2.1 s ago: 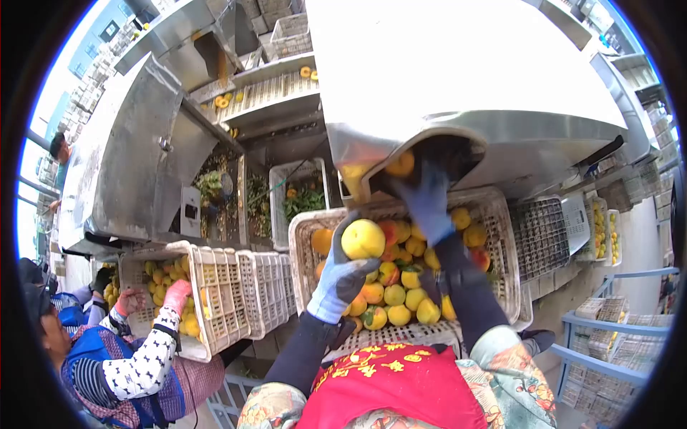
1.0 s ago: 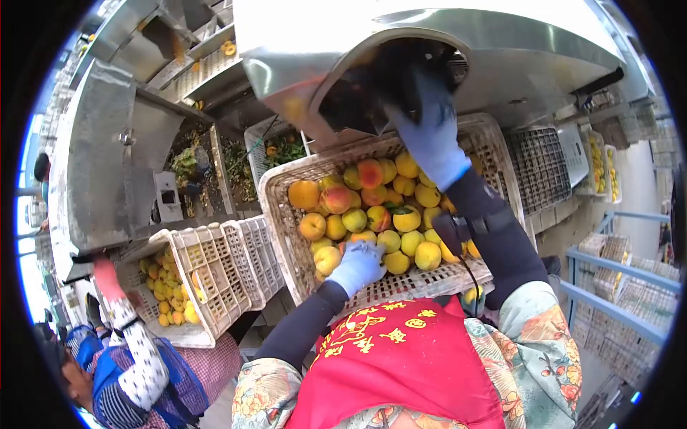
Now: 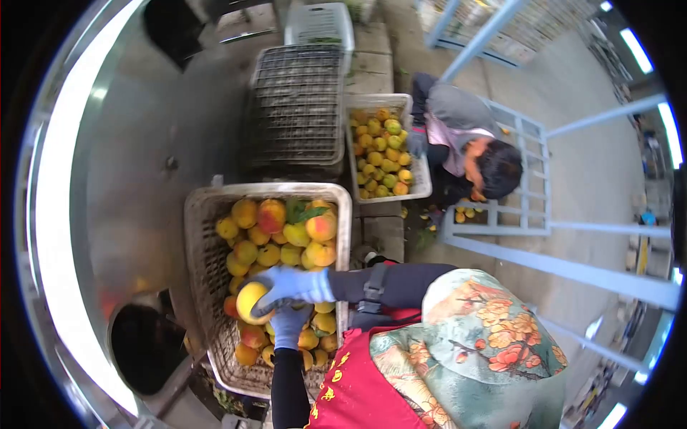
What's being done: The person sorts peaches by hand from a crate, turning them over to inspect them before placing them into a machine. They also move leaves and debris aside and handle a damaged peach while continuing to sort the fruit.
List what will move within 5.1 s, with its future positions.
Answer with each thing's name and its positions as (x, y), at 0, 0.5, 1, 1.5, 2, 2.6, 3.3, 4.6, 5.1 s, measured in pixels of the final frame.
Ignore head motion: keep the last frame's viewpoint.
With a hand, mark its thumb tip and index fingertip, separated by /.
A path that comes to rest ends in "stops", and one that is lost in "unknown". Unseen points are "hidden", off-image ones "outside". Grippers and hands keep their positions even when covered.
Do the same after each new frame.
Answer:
large yellow peach: (253, 302) (215, 350) (174, 350) hidden hidden hidden hidden hidden hidden
small yellow peach: hidden (223, 363) (213, 372) (210, 373) (205, 364) hidden hidden hidden hidden
golden yellow peach: hidden hidden hidden hidden hidden hidden (293, 333) (209, 371) (209, 372)
left hand: (316, 306)/(292, 296) (217, 381)/(214, 336) (218, 379)/(203, 364) (207, 386)/(200, 365) (191, 377)/(196, 351) (327, 318)/(319, 302) (303, 338)/(292, 332) (213, 384)/(201, 360) (202, 384)/(198, 360)
right hand: (256, 312)/(244, 290) (245, 366)/(188, 326) (192, 365)/(154, 329) (187, 374)/(153, 339) (229, 375)/(183, 356) (203, 343)/(187, 334) (324, 286)/(310, 278) (196, 343)/(152, 323) (227, 384)/(189, 367)

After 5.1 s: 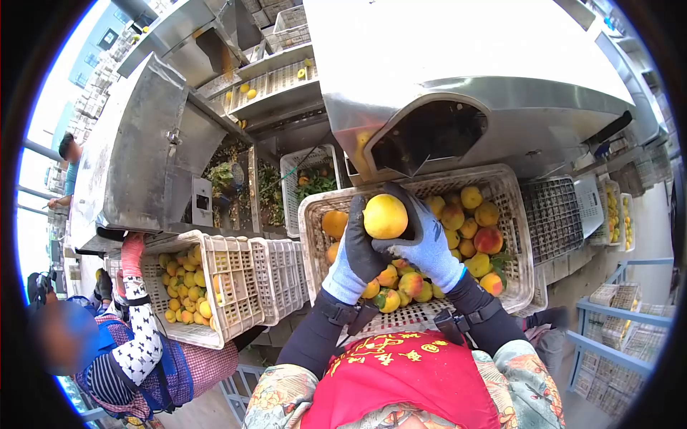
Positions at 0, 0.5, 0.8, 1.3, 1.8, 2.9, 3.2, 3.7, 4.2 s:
golden yellow peach: (385, 217) (412, 182) hidden hidden hidden hidden hidden hidden hidden
red and orange peach: (400, 212) (400, 212) (400, 212) (406, 212) (413, 227) hidden hidden hidden hidden
yellow peach with pink blush: (365, 232) (365, 232) (365, 232) (371, 224) (386, 226) (387, 212) (420, 178) hidden hidden
left hand: (356, 202)/(386, 197) (373, 203)/(395, 200) (382, 261)/(380, 240) (388, 250)/(392, 234) (389, 248)/(393, 216) (357, 212)/(394, 206) (379, 230)/(364, 211) (384, 270)/(384, 242) (369, 251)/(364, 240)
right hand: (378, 242)/(391, 192) (398, 206)/(431, 158) (415, 146)/(438, 116) (405, 222)/(412, 200) (410, 253)/(428, 200) (375, 238)/(397, 185) (404, 200)/(441, 157) (414, 204)/(409, 185) (404, 212)/(411, 218)

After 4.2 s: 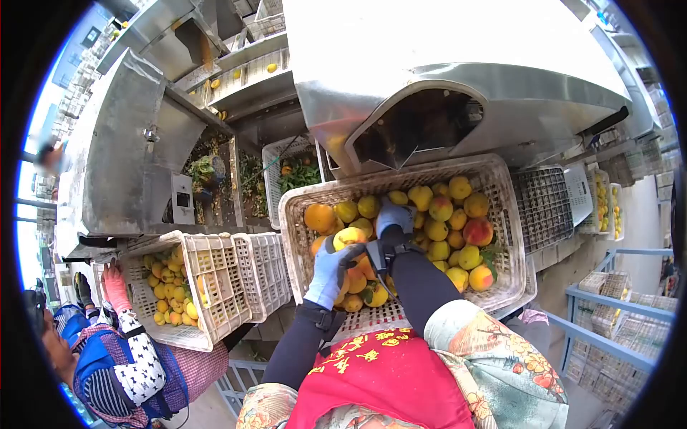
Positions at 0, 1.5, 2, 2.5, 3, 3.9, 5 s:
large red and yellow peach: (349, 240) (346, 210) (351, 205) (397, 174) hidden hidden hidden
damaged orange peach: (319, 217) (319, 217) (319, 217) (319, 217) (322, 218) (333, 224) (345, 205)
left hand: (354, 247)/(348, 235) (336, 237)/(342, 190) (321, 202)/(342, 189) (345, 214)/(349, 201) (340, 217)/(306, 204) (301, 236)/(343, 200) (309, 195)/(354, 181)
right hand: (390, 203)/(397, 209) (381, 199)/(425, 146) (383, 155)/(415, 119) (376, 199)/(424, 149) (385, 221)/(391, 196) (392, 250)/(402, 194) (350, 244)/(373, 175)

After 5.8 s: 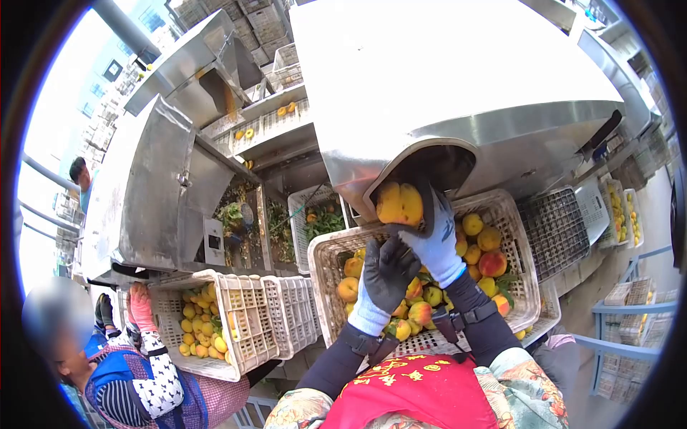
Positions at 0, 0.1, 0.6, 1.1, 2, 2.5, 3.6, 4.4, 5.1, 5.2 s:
blemished yellow-green peach: hidden hidden hidden hidden (438, 244) (408, 254) hidden hidden hidden hidden
pale yellow peach: hidden hidden hidden hidden (391, 255) (369, 265) (373, 241) hidden hidden hidden
blushed peach with leaves: hidden hidden hidden hidden hidden hidden hidden hidden (397, 269) (382, 267)
left hand: (365, 245)/(400, 232) (369, 251)/(397, 243) (353, 257)/(372, 249) (383, 279)/(375, 261) (380, 249)/(397, 251) (338, 264)/(379, 246) (359, 252)/(371, 231) (416, 298)/(409, 273) (371, 266)/(410, 256) (355, 266)/(399, 251)
right hand: (395, 230)/(422, 180) (399, 219)/(425, 175) (403, 180)/(419, 154) (396, 257)/(411, 247) (436, 261)/(448, 226) (408, 283)/(423, 228) (371, 267)/(388, 211) (429, 246)/(440, 228) (417, 272)/(425, 226) (412, 280)/(422, 225)

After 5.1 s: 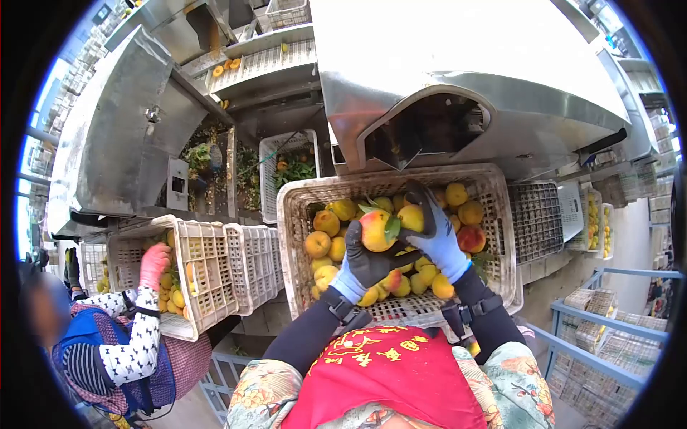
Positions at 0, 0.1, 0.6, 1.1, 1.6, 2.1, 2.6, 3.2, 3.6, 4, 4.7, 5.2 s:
yellow-green peach: (411, 219) (402, 218) (399, 208) (387, 190) (397, 145) hidden hidden hidden hidden hidden hidden hidden
blushed peach with leaves: (377, 230) (362, 225) (354, 212) (339, 196) (353, 207) (368, 207) (388, 178) hidden hidden hidden hidden hidden
golden yellow peach: hidden hidden hidden hidden hidden hidden hidden (367, 234) (371, 229) (358, 205) (349, 200) (391, 182)
yellow-orange peach: (414, 199) (414, 199) (414, 199) (414, 199) (414, 199) (414, 199) (414, 199) (414, 199) (414, 202) (403, 203) (396, 131) hidden
left hand: (350, 223)/(392, 217) (332, 220)/(382, 209) (321, 213)/(374, 192) (303, 204)/(355, 170) (325, 201)/(357, 189) (351, 191)/(381, 183) (352, 168)/(383, 162) (372, 263)/(376, 248) (374, 224)/(376, 220) (324, 200)/(378, 186) (313, 198)/(352, 188) (348, 195)/(381, 200)
right hand: (399, 235)/(414, 186) (395, 244)/(414, 184) (385, 241)/(417, 179) (389, 225)/(417, 166) (388, 165)/(421, 127) (355, 240)/(383, 177) (372, 202)/(414, 160) (408, 208)/(430, 185) (406, 215)/(430, 188) (384, 236)/(426, 179) (388, 151)/(418, 118) (373, 213)/(408, 161)

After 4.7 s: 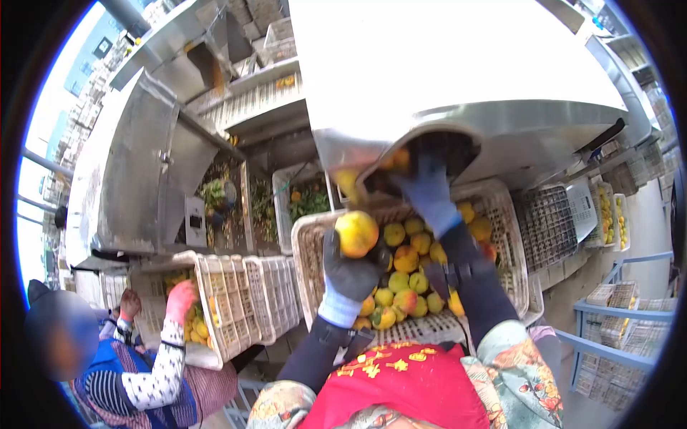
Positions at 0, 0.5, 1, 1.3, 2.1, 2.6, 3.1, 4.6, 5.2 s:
golden yellow peach: (356, 234) (393, 214) hidden hidden hidden hidden hidden hidden hidden
yellow-orange peach: hidden hidden hidden hidden (407, 222) (404, 224) (400, 178) hidden hidden
large red and yellow peach: hidden hidden hidden hidden (366, 238) (360, 241) (347, 249) (403, 146) hidden
left hand: (323, 235)/(359, 221) (356, 228)/(388, 230) (358, 267)/(334, 239) (353, 258)/(331, 245) (333, 241)/(378, 219) (330, 256)/(367, 211) (328, 258)/(352, 230) (379, 259)/(372, 245) (393, 260)/(393, 252)
right hand: (391, 181)/(416, 146) (379, 244)/(408, 192) (411, 224)/(415, 198) (424, 251)/(419, 227) (397, 245)/(424, 194) (392, 251)/(415, 199) (383, 198)/(427, 170) (390, 166)/(412, 128) (402, 260)/(399, 237)

